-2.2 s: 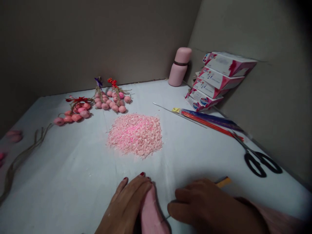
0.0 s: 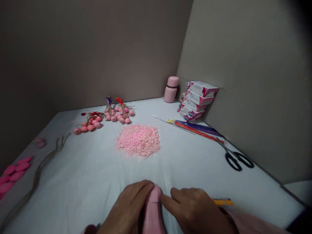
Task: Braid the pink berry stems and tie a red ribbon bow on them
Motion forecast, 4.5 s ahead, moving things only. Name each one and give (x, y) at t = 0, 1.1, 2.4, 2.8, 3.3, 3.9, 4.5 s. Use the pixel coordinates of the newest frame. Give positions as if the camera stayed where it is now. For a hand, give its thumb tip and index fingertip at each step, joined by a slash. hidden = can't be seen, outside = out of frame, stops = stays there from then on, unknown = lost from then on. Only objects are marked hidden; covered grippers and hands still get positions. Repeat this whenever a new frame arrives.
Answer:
yellow utility knife: (217, 203) (223, 206) (221, 206) (223, 217) (220, 216) (221, 215) (218, 215)
left hand: (144, 210)/(154, 186) (150, 208)/(159, 181) (152, 207)/(154, 183) outside/(152, 186) (152, 207)/(156, 188) (151, 200)/(152, 184) (152, 200)/(155, 186)
right hand: (174, 201)/(164, 199) (177, 208)/(174, 209) (180, 200)/(173, 204) (175, 217)/(175, 224) (172, 219)/(172, 223) (171, 211)/(169, 222) (170, 212)/(166, 221)

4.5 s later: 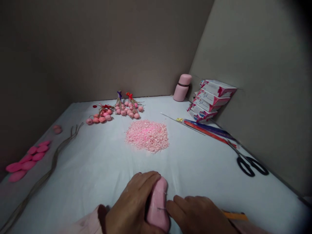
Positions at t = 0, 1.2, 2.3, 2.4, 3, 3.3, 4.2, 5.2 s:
yellow utility knife: (229, 215) (230, 216) hidden hidden (234, 220) (238, 223) (228, 221) (234, 224)
left hand: (162, 192)/(166, 179) (163, 199)/(163, 197) (155, 194)/(159, 170) (156, 194)/(160, 169) (156, 196)/(160, 171) (159, 199)/(160, 174) (163, 193)/(165, 178) (159, 195)/(162, 174)
right hand: (178, 206)/(174, 214) (170, 206)/(171, 215) unknown

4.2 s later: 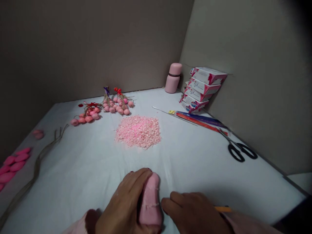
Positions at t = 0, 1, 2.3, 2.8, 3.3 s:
yellow utility knife: (219, 209) (224, 212) hidden (221, 209) (217, 200)
left hand: (153, 191)/(155, 175) (150, 193)/(152, 171) (146, 216)/(155, 184) unknown

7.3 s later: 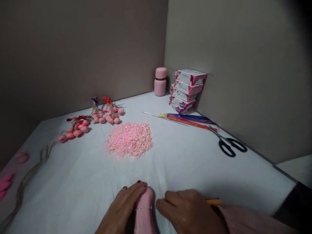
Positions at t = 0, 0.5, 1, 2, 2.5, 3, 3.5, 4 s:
pink soap bar: (145, 213) (145, 212) (145, 213) (145, 218) (145, 220) (146, 216) (146, 215) (140, 222)
yellow utility knife: (210, 202) (210, 204) (214, 204) (220, 210) (219, 205) (212, 202) (203, 195) (196, 199)
left hand: (142, 218)/(147, 186) (142, 218)/(146, 187) (142, 219)/(146, 187) (138, 221)/(143, 189) (137, 215)/(137, 186) (138, 218)/(141, 190) (136, 216)/(144, 188) (138, 227)/(140, 192)
right hand: (164, 209)/(164, 212) (164, 208)/(161, 208) (166, 210)/(167, 214) (169, 207)/(168, 213) (169, 202)/(165, 205) (170, 201)/(160, 209) (160, 202)/(156, 211) (144, 206)/(145, 209)

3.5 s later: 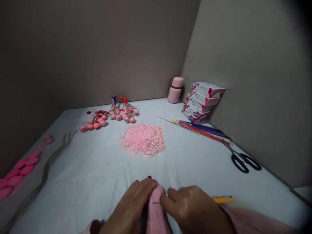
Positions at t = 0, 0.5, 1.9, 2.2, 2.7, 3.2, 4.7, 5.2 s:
yellow utility knife: (218, 200) (213, 202) (220, 198) (219, 199) (216, 194) (217, 194) (221, 201) (220, 201)
left hand: (146, 211)/(157, 185) (149, 221)/(156, 186) (147, 209)/(157, 183) (147, 210)/(157, 184) (146, 213)/(155, 186) (151, 211)/(159, 185) stops
right hand: (173, 201)/(169, 208) (159, 200)/(160, 204) (178, 199)/(174, 207) (175, 201)/(171, 207) (174, 199)/(175, 209) (175, 204)/(174, 206) (175, 199)/(173, 207) (172, 201)/(171, 208)

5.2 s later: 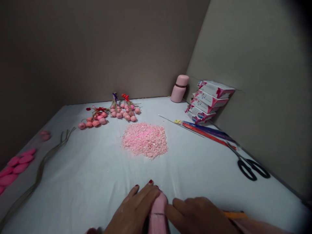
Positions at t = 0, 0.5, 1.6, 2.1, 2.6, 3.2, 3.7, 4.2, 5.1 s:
yellow utility knife: (231, 215) (238, 219) (229, 216) (230, 214) (231, 212) (232, 214) (230, 213) (227, 213) (224, 211)
left hand: (153, 221)/(162, 191) (154, 225)/(162, 192) (157, 226)/(160, 190) (159, 222)/(161, 189) (155, 220)/(161, 188) (158, 226)/(163, 190) (157, 222)/(162, 188) (156, 217)/(160, 188) (157, 221)/(159, 191)
right hand: (176, 210)/(174, 219) (184, 220)/(186, 224) (173, 212)/(174, 217) unknown

